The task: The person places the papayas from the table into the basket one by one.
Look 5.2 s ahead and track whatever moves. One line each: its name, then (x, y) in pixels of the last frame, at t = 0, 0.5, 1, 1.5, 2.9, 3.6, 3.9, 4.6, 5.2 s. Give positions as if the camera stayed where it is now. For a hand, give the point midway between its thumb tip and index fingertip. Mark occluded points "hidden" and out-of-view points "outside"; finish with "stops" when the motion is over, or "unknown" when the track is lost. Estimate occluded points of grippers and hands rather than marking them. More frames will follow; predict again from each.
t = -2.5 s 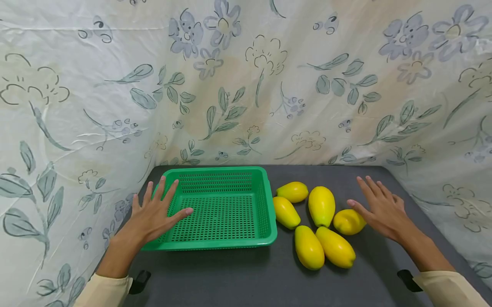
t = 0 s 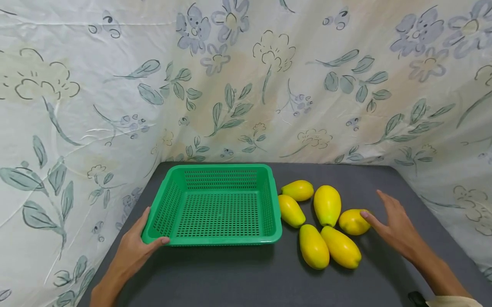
yellow papaya: (341, 247) (341, 247) (341, 247) (341, 247) (341, 243) (343, 238) (342, 236) (338, 228) (329, 222)
right hand: (373, 200) (368, 210) (362, 219) (354, 227) (339, 240) (344, 235) (344, 232) (341, 226) (332, 221)

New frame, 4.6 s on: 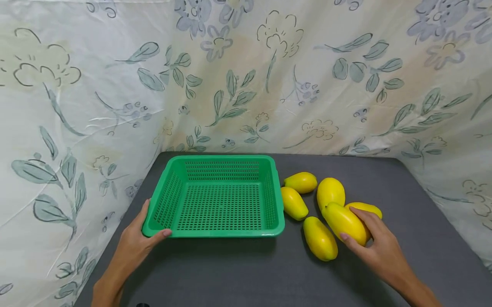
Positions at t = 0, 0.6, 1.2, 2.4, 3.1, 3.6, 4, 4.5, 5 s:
yellow papaya: (345, 224) (336, 218) (320, 219) (287, 210) (269, 208) (242, 210) (196, 190) stops
right hand: (347, 221) (338, 216) (324, 215) (292, 206) (273, 202) (274, 203) (280, 205) (289, 208) (301, 212)

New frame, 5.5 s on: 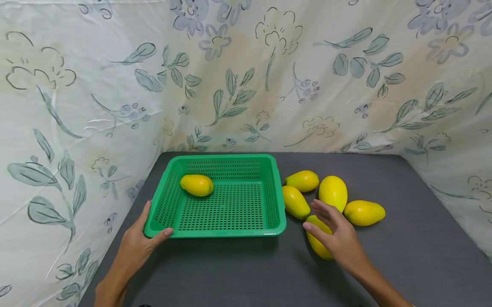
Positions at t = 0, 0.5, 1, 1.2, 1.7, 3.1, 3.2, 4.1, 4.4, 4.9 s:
yellow papaya: (321, 238) (321, 238) (321, 238) (320, 240) (320, 238) (320, 229) (319, 227) (313, 213) (308, 209) (298, 205)
right hand: (310, 212) (315, 215) (317, 221) (317, 223) (316, 227) (317, 218) (317, 217) (313, 202) (308, 199) (297, 196)

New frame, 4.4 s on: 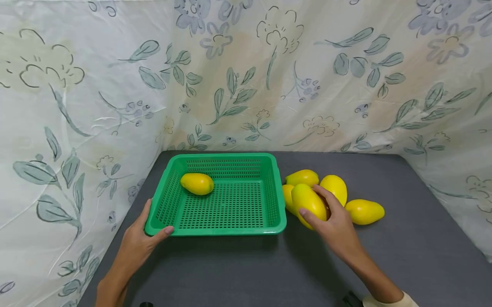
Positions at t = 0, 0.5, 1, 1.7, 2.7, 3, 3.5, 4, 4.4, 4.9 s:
yellow papaya: (309, 206) (299, 202) (282, 204) (273, 204) (195, 212) stops
right hand: (309, 197) (298, 194) (282, 196) (273, 196) (295, 197) (303, 197) (315, 198) (330, 200) (345, 197) (364, 198)

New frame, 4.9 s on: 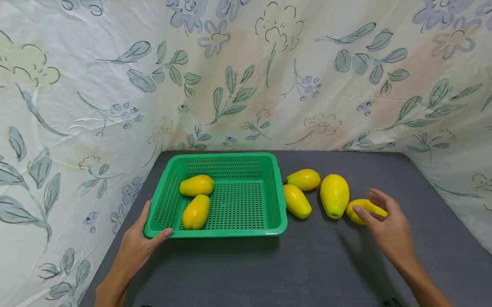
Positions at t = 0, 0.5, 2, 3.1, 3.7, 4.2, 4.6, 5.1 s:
yellow papaya: (367, 211) (367, 211) (365, 210) (369, 209) (362, 204) (355, 202) (348, 198) (337, 196)
right hand: (367, 197) (379, 199) (367, 206) (372, 204) (365, 200) (357, 197) (351, 193) (339, 191)

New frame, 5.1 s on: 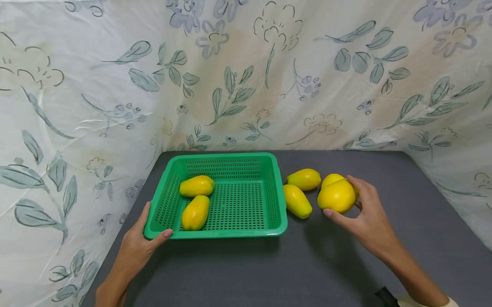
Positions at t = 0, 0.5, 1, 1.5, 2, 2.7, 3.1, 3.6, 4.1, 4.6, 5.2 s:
yellow papaya: (337, 197) (326, 198) (313, 200) (301, 203) (287, 207) (215, 214) stops
right hand: (339, 192) (327, 194) (314, 197) (301, 200) (287, 204) (285, 202) (292, 200) (303, 198) (315, 194) (327, 192) (336, 189)

